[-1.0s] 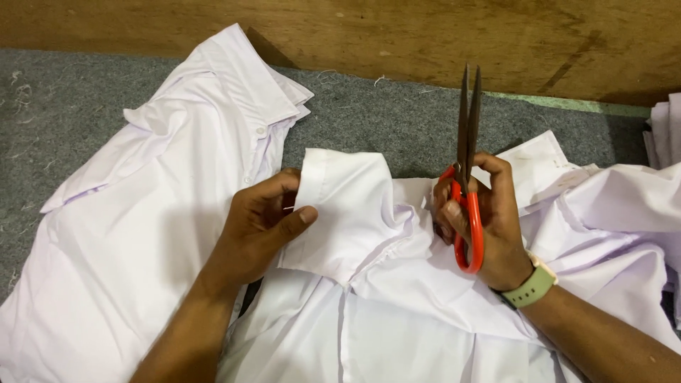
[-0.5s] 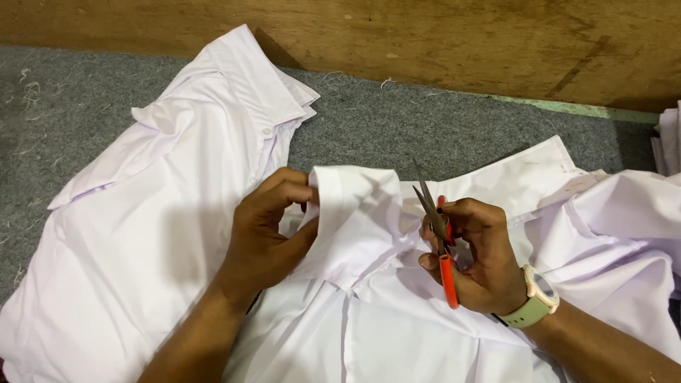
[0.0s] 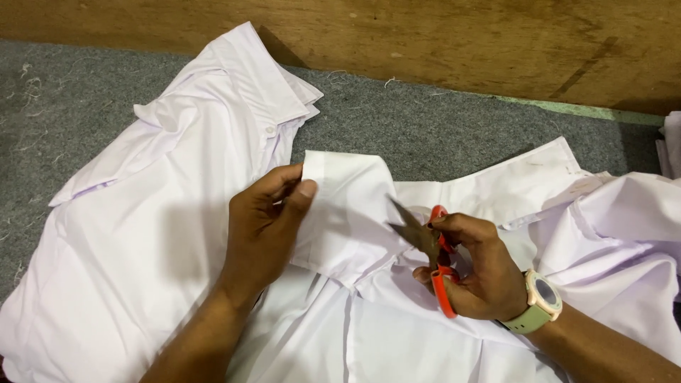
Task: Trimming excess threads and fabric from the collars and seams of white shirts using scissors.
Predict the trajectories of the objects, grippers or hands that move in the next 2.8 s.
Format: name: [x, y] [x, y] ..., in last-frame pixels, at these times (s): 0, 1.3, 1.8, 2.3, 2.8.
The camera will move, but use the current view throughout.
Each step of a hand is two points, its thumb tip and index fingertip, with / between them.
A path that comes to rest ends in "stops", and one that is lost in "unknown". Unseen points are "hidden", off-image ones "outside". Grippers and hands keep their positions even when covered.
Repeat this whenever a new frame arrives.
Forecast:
red-handled scissors: [432, 249] [395, 303] [399, 293] stops
white shirt with blue collar label: [399, 277] [425, 253] stops
left hand: [308, 185]/[316, 171] [336, 213]/[348, 206] [336, 217]/[353, 192] [337, 221]/[348, 217] [331, 224]/[347, 222]
right hand: [420, 273]/[439, 227] [404, 340]/[372, 297] [411, 321]/[377, 289] stops

